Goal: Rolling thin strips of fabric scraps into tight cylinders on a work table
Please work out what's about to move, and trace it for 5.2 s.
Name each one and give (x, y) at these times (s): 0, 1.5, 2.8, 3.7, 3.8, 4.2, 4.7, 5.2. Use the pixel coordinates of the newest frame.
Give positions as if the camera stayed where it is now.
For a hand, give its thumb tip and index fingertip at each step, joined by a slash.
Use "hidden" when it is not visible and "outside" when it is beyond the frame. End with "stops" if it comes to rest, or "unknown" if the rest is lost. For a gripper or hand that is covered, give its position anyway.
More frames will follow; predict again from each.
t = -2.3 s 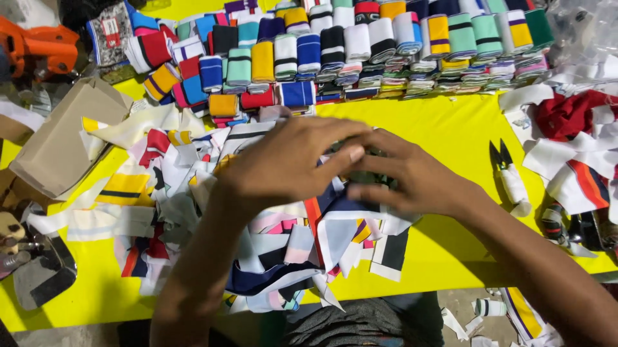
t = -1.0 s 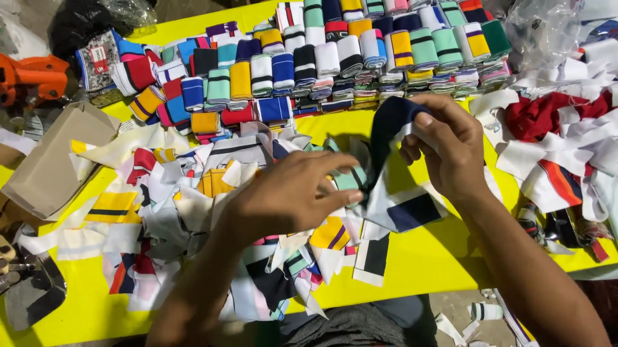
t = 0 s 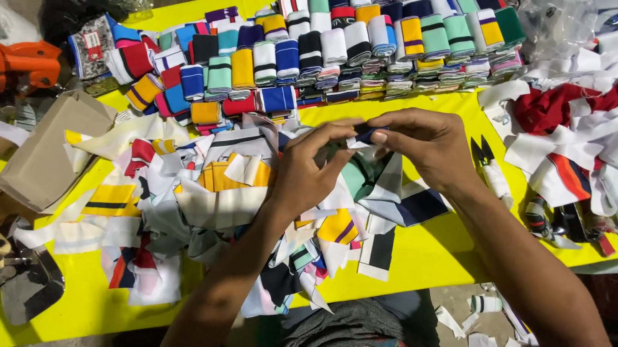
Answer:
navy and pale blue fabric strip with white edge: (369, 143) (377, 127) (355, 150) (354, 140) (354, 140) (357, 140) (361, 147) (355, 138)
left hand: (351, 148)/(356, 134) (367, 164)/(376, 147) (346, 146)/(347, 137) (344, 145)/(344, 136) (344, 145)/(343, 136) (340, 144)/(345, 128) (339, 146)/(347, 132) (348, 143)/(342, 124)
right hand: (377, 139)/(373, 120) (399, 112)/(398, 97) (369, 141)/(356, 134) (368, 150)/(358, 133) (368, 149)/(358, 133) (376, 143)/(365, 129) (378, 143)/(369, 134) (362, 154)/(356, 122)

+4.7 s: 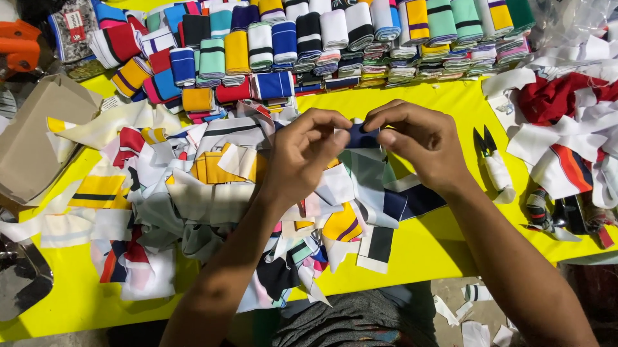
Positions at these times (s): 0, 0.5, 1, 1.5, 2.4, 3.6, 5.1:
right hand: (380, 135)/(370, 125) (363, 146)/(357, 113) (368, 143)/(360, 125) (377, 139)/(368, 123) (369, 134)/(360, 125) (373, 137)/(364, 121) (364, 137)/(357, 128)

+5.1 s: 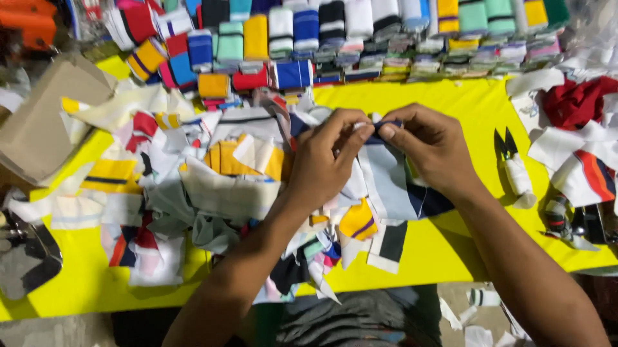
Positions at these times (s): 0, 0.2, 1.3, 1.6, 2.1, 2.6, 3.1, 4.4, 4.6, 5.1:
navy and pale blue fabric strip with white edge: (379, 135) (379, 133) (382, 129) (384, 135) (377, 124) (376, 121) (377, 126) (380, 118) (374, 117) (374, 121)
left hand: (368, 129)/(370, 123) (370, 132)/(367, 124) (371, 135)/(370, 123) (361, 134)/(371, 121) (365, 131)/(364, 115) (368, 132)/(363, 115) (370, 128)/(369, 123) (365, 131)/(365, 113) (374, 143)/(369, 103) (382, 146)/(368, 98)
right hand: (383, 132)/(377, 123) (382, 131)/(379, 121) (392, 133)/(386, 120) (396, 132)/(390, 122) (383, 130)/(384, 97) (387, 128)/(383, 117) (389, 132)/(381, 121) (392, 123)/(385, 105) (390, 124)/(381, 107) (390, 126)/(374, 114)

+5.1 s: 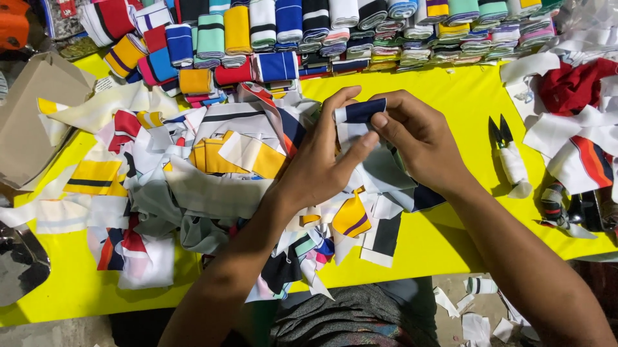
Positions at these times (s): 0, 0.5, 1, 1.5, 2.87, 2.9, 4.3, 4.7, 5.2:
navy and pale blue fabric strip with white edge: (361, 114) (367, 110) (368, 127) (360, 124) (357, 119) (356, 118) (364, 115) (358, 124) (360, 119)
left hand: (370, 140)/(355, 90) (351, 120)/(354, 110) (338, 121)/(353, 111) (362, 131)/(352, 121) (352, 131)/(350, 113) (351, 131)/(349, 113) (342, 123)/(353, 110) (350, 133)/(349, 109) (353, 128)/(352, 112)
right hand: (379, 118)/(362, 106) (378, 118)/(363, 104) (396, 137)/(374, 118) (374, 133)/(358, 118) (373, 120)/(368, 101) (373, 118)/(368, 94) (378, 119)/(371, 103) (384, 123)/(369, 109) (369, 124)/(363, 98)

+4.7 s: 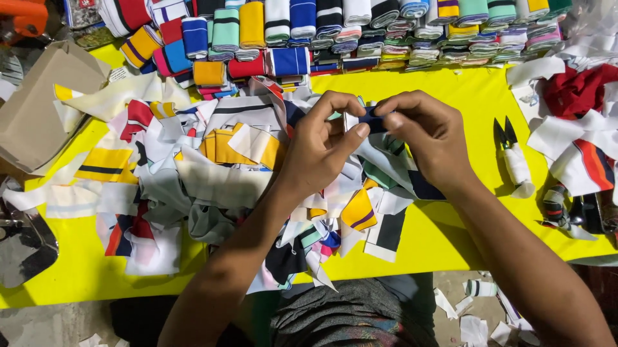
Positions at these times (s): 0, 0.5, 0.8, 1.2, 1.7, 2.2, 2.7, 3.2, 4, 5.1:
navy and pale blue fabric strip with white edge: (370, 120) (372, 116) (373, 114) (374, 112) (383, 110) (375, 122) (374, 113) (374, 115) stops
right hand: (395, 121)/(381, 107) (380, 121)/(375, 96) (389, 121)/(379, 111) (389, 123)/(380, 112) (397, 121)/(389, 105) (406, 121)/(385, 106) (390, 118)/(377, 109) (388, 117)/(374, 111) (387, 118)/(378, 107) (413, 121)/(389, 95)

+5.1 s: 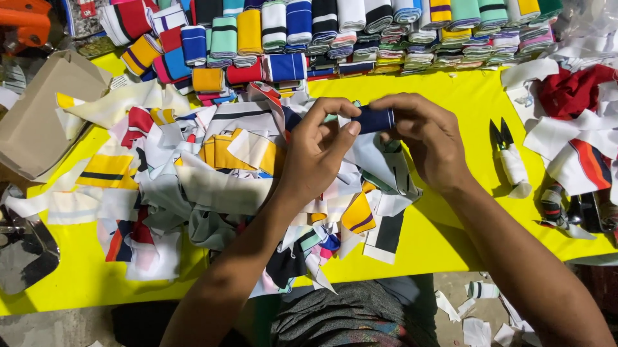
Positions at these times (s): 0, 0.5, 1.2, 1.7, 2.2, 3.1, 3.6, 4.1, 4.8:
right hand: (406, 123)/(382, 98) (387, 117)/(377, 106) (387, 119)/(377, 107) (393, 121)/(385, 104) (379, 126)/(366, 111) (385, 121)/(373, 110) (384, 121)/(366, 90) (389, 119)/(381, 104) (412, 126)/(391, 106)

